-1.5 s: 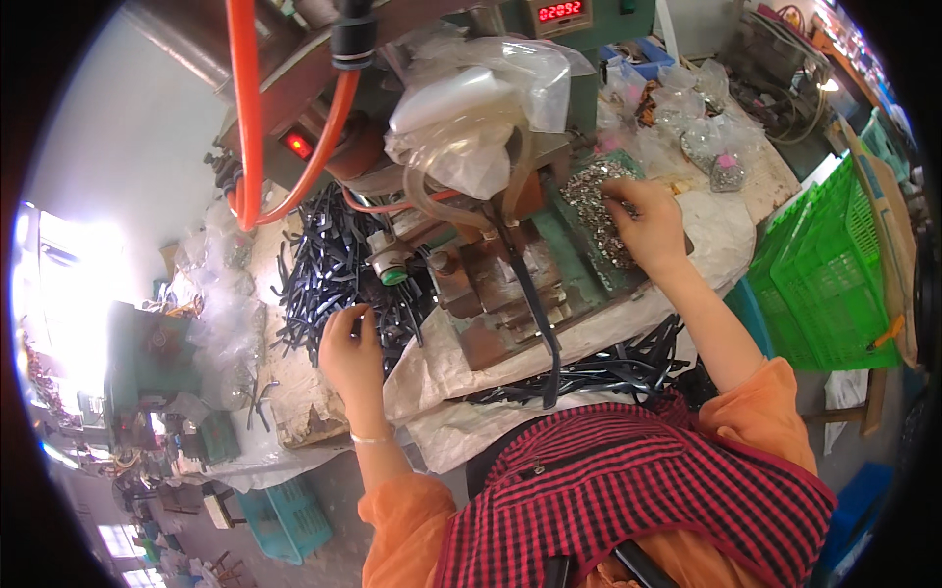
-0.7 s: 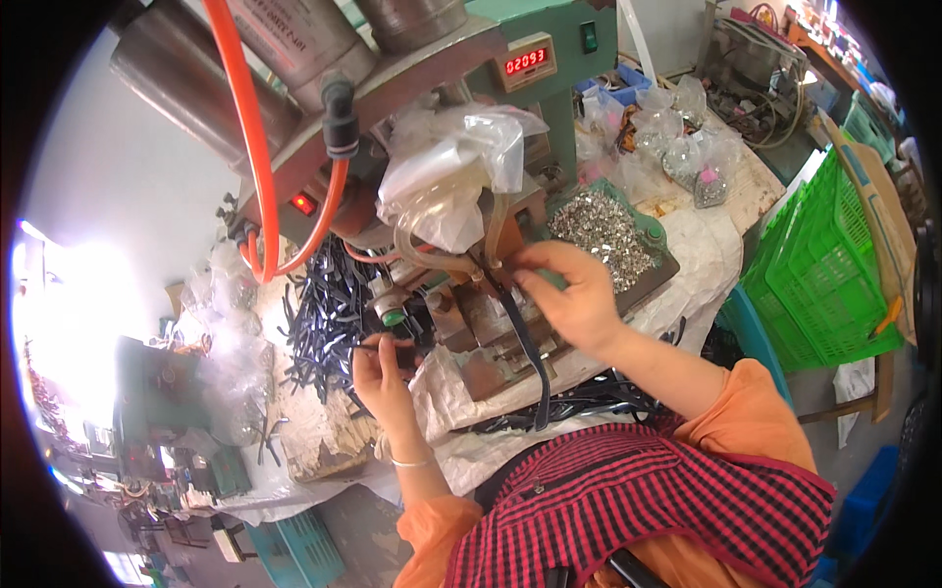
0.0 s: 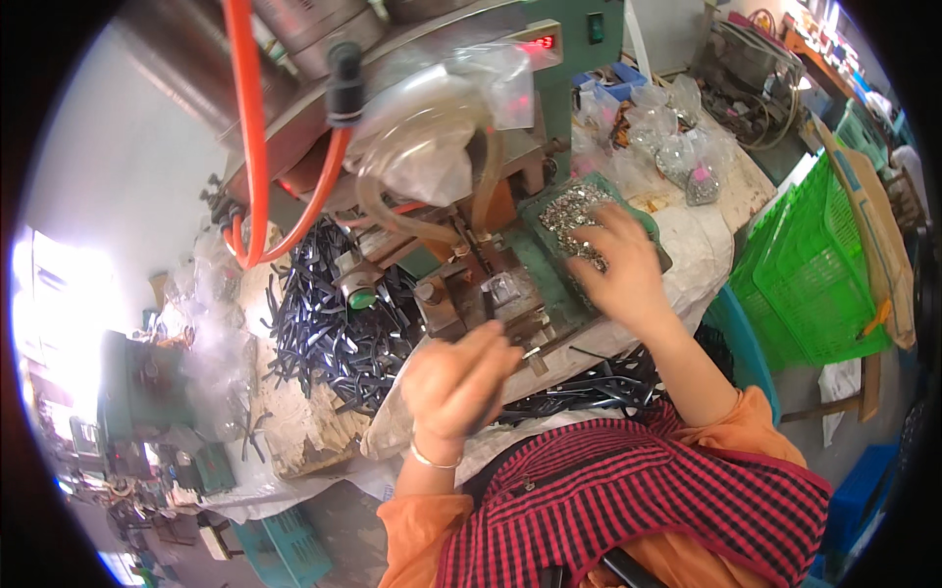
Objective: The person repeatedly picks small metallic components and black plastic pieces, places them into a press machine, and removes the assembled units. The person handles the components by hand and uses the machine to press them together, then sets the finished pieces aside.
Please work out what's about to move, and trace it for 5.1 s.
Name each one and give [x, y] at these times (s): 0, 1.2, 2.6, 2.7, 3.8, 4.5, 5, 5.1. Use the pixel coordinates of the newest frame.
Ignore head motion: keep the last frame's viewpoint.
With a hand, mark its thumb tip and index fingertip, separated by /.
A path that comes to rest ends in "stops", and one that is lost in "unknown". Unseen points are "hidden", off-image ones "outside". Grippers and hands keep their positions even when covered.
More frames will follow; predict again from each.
black plastic eyeglass temple: [493, 326] [533, 333] hidden hidden hidden hidden hidden hidden
black plastic eyeglass temple: hidden hidden [493, 316] [498, 315] [528, 346] [528, 346] [528, 346] hidden
black plastic eyeglass temple: hidden hidden hidden hidden hidden hidden [376, 350] [349, 359]
left hand: [500, 344]/[496, 345] [363, 292]/[357, 284] [481, 344]/[482, 345] [513, 349]/[515, 345] [372, 299]/[366, 295] [355, 282]/[348, 289] [347, 332]/[347, 332] [314, 352]/[318, 348]
right hand: [575, 267]/[573, 241] [597, 229]/[591, 218] [561, 279]/[554, 244] [589, 257]/[591, 233] [617, 232]/[616, 224] [541, 249]/[536, 229] [494, 276]/[485, 229] [492, 285]/[475, 231]

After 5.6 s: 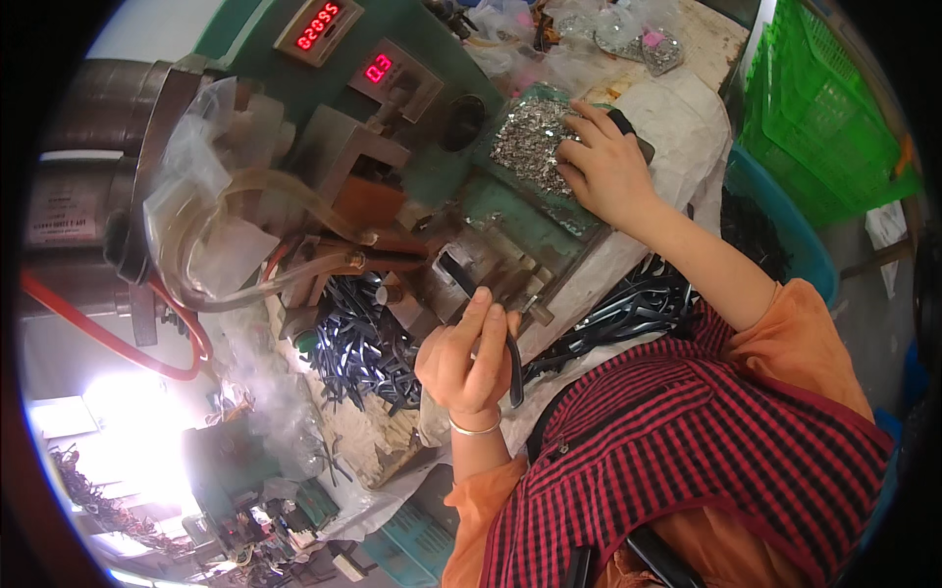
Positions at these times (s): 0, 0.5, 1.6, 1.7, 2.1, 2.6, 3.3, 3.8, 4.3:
black plastic eyeglass temple: [503, 331] [501, 327] [492, 315] [492, 315] [492, 315] hidden hidden hidden hidden
black plastic eyeglass temple: hidden hidden [377, 386] [363, 395] [360, 386] [347, 383] [481, 290] [482, 284] [497, 297]
left hand: [513, 303]/[501, 305] [511, 317]/[494, 310] [349, 384]/[354, 378] [338, 388]/[351, 379] [319, 404]/[341, 370] [304, 400]/[327, 363] [517, 306]/[506, 307] [518, 309]/[510, 308] [355, 349]/[350, 346]
right hand: [567, 166]/[567, 152] [551, 169]/[557, 156] [592, 160]/[586, 150] [568, 166]/[560, 155] [513, 144]/[499, 149] [450, 251]/[423, 211] [569, 161]/[568, 146] [536, 165]/[527, 157] [556, 118]/[549, 108]

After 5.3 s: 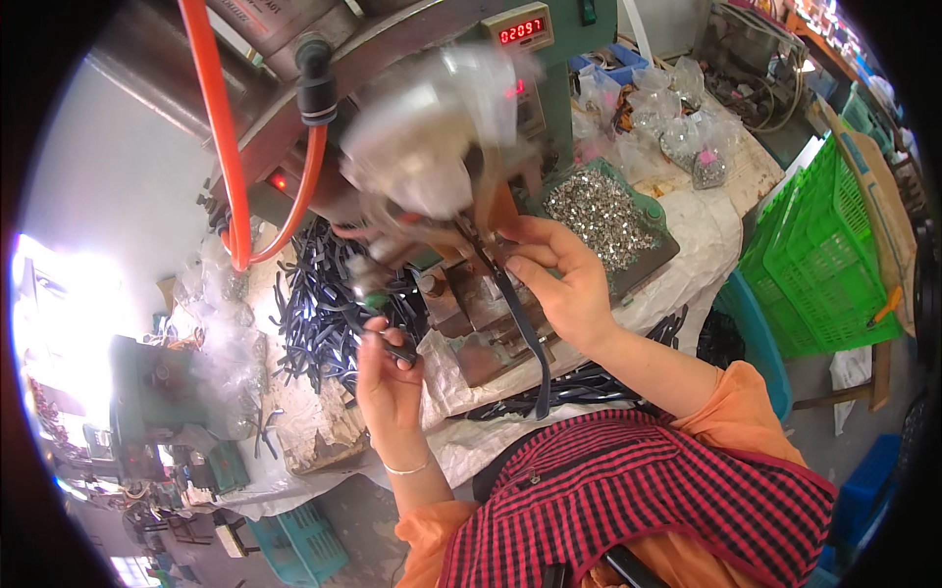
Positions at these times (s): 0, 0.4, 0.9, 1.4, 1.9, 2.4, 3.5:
black plastic eyeglass temple: [389, 345] [390, 350] [520, 313] [525, 328] [525, 328] [525, 328] hidden
black plastic eyeglass temple: hidden hidden hidden hidden hidden [361, 322] [522, 321]
left hand: [364, 339]/[375, 320] [426, 319]/[412, 324] [532, 322]/[535, 325] [473, 365]/[474, 352] [346, 340]/[341, 359] [354, 317]/[348, 322] [545, 336]/[539, 333]
right hand: [513, 262]/[512, 226] [510, 288]/[497, 242] [599, 226]/[603, 220] [605, 217]/[611, 213] [605, 218]/[603, 205] [543, 248]/[535, 233] [600, 231]/[600, 218]

